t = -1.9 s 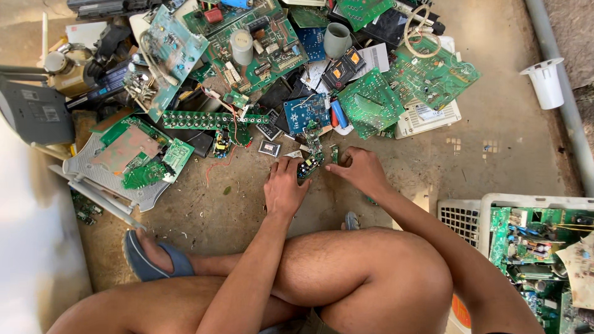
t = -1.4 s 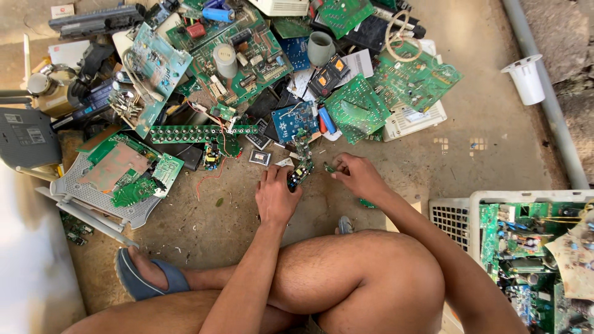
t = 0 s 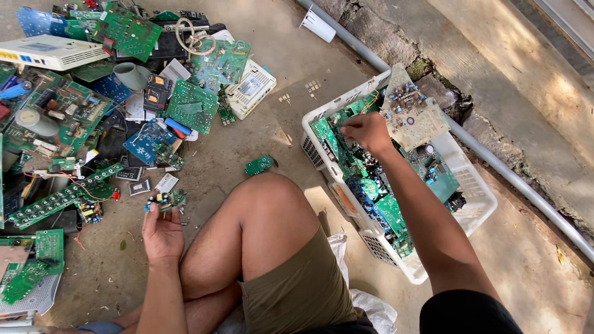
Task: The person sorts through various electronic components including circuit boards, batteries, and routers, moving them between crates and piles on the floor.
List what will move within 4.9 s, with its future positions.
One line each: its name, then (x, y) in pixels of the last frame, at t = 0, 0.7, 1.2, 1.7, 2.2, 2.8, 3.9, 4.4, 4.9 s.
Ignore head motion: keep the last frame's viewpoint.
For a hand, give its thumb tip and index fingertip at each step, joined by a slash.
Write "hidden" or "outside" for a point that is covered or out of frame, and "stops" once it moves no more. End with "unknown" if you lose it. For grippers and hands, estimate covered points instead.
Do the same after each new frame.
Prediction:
small power board with yellow transformer: (167, 200) (171, 199) (117, 222) (139, 189) (349, 135) (336, 133) (385, 142) (367, 135) (344, 119)
white crate of circuit boards: (399, 174) (399, 174) (399, 174) (399, 174) (399, 174) (399, 174) (399, 174) (393, 171) (385, 177)
left hand: (153, 205)/(154, 198) (168, 200)/(161, 183) (138, 209)/(125, 187) (108, 206)/(119, 186) (163, 203)/(170, 196) (164, 205)/(169, 198) (378, 148)/(363, 136) (356, 147)/(347, 142) (328, 126)/(324, 127)
right hand: (344, 130)/(343, 125) (253, 153)/(253, 148) (158, 218)/(159, 209) (180, 194)/(180, 183) (362, 139)/(364, 133) (354, 136)/(355, 131) (391, 146)/(385, 144) (370, 202)/(374, 192) (350, 235)/(353, 225)

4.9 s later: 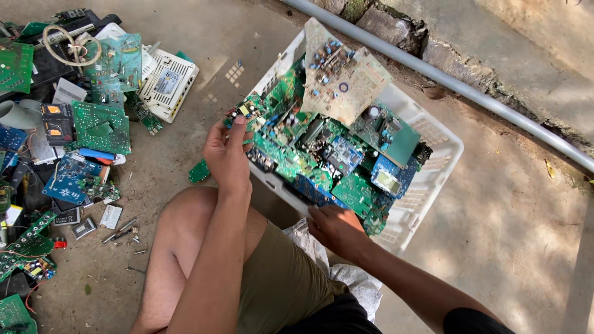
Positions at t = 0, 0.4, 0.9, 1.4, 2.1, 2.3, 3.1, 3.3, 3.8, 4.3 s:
small power board with yellow transformer: (246, 112) (233, 110) (307, 158) (327, 184) (298, 206) (298, 206) (275, 227) (275, 227) hidden hidden
white crate of circuit boards: (343, 144) (340, 157) (327, 149) stops
dark square phone battery: (84, 228) (84, 228) (84, 228) (84, 228) (84, 228) (84, 228) (84, 228) (84, 228) (97, 227) (109, 225)
left hand: (239, 121)/(239, 121) (233, 112)/(235, 111) (303, 158)/(301, 151) (273, 174)/(280, 168) (265, 176)/(275, 176) (265, 177)/(271, 180) (60, 276)/(48, 264) (66, 277)/(64, 270) (93, 242)/(83, 226) (99, 237)/(88, 231)
right hand: (307, 225)/(309, 214) (317, 248)/(314, 236) (313, 178)/(316, 161) (340, 199)/(334, 192) (312, 213)/(305, 203) (310, 212)/(306, 204) (198, 181)/(190, 167) (83, 231)/(73, 223) (114, 215)/(102, 212) (122, 220)/(104, 211)

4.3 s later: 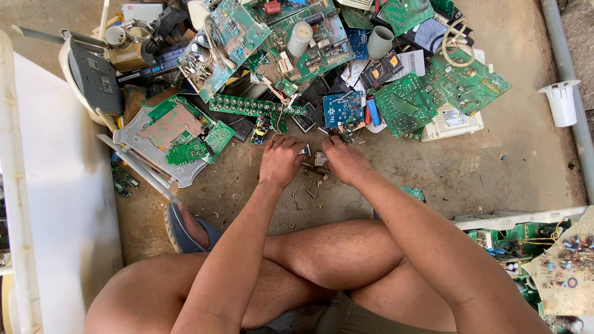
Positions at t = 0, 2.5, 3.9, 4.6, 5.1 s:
dark square phone battery: (304, 151) (208, 235) (247, 221) (164, 332) outside
left hand: (305, 158)/(304, 147) outside (158, 288)/(164, 270) outside/(159, 331) outside

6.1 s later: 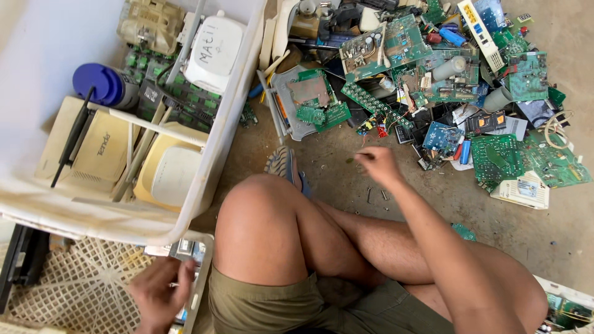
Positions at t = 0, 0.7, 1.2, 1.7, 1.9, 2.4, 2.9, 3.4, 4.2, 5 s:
green power board with yellow and blue parts: (311, 115) (321, 134) (391, 159) (423, 145) (428, 146) (434, 142) (422, 143) (418, 143) (424, 144) (418, 146)
flat green board with copper back: (308, 91) hidden hidden (385, 72) (408, 108) (397, 130) stops
left hand: (191, 259)/(184, 282) (319, 78)/(324, 67) (307, 99)/(309, 75) (371, 79)/(374, 78) (395, 112)/(393, 104) (382, 130)/(376, 122) (388, 132)/(382, 125) (387, 133)/(382, 125) (382, 130)/(378, 123) (381, 131)/(378, 124)
right hand: (357, 157)/(356, 153) (323, 141)/(327, 129) (404, 164)/(392, 158) (434, 158)/(428, 152) (437, 159)/(433, 159) (445, 156)/(439, 140) (436, 160)/(433, 144) (431, 162)/(429, 146) (434, 160)/(431, 144) (429, 162)/(425, 148)

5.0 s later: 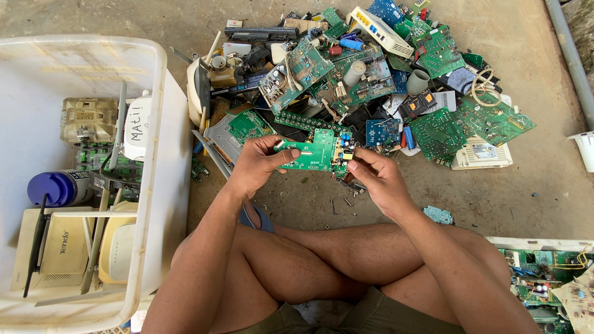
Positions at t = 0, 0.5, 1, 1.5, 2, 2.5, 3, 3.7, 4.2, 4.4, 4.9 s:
green power board with yellow and blue parts: (343, 153) (343, 154) (397, 129) outside (502, 274) (482, 262) stops
flat green board with copper back: (309, 152) (309, 152) (284, 135) (272, 140) (262, 144) (365, 179) (574, 291) (553, 288) (532, 274) (527, 270) (526, 271)
left hand: (295, 154)/(293, 148) (294, 153)/(293, 147) (280, 136)/(271, 130) unknown
right hand: (355, 166)/(351, 154) (355, 165)/(350, 154) (408, 141)/(413, 136) outside (524, 296)/(521, 287) (497, 275)/(501, 267) (593, 321)/(584, 308) (561, 320)/(558, 313) (525, 296)/(532, 293) (512, 287)/(520, 282) (508, 293)/(518, 286)

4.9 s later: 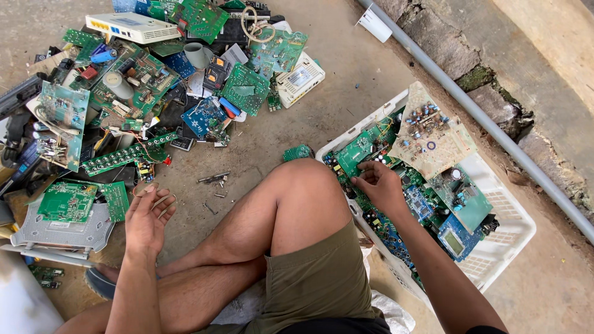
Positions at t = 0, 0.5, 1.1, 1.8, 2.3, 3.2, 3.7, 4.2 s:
narrow green board with white connectors: (116, 200) (116, 200) (116, 200) (94, 180) (147, 176) (220, 121) (393, 127) (374, 130)
left hand: (153, 189)/(154, 186) (155, 187)/(156, 185) (98, 201)/(81, 199) (82, 177)/(108, 176) (142, 178)/(156, 169) (111, 177)/(147, 151) (99, 172)/(122, 154) (109, 175)/(129, 159)
right hand: (354, 177)/(360, 167) (365, 158)/(369, 154) (202, 154)/(196, 134) (163, 158)/(151, 141) (158, 155)/(166, 144) (231, 137)/(229, 103) (401, 134)/(389, 115) (386, 129)/(374, 119)

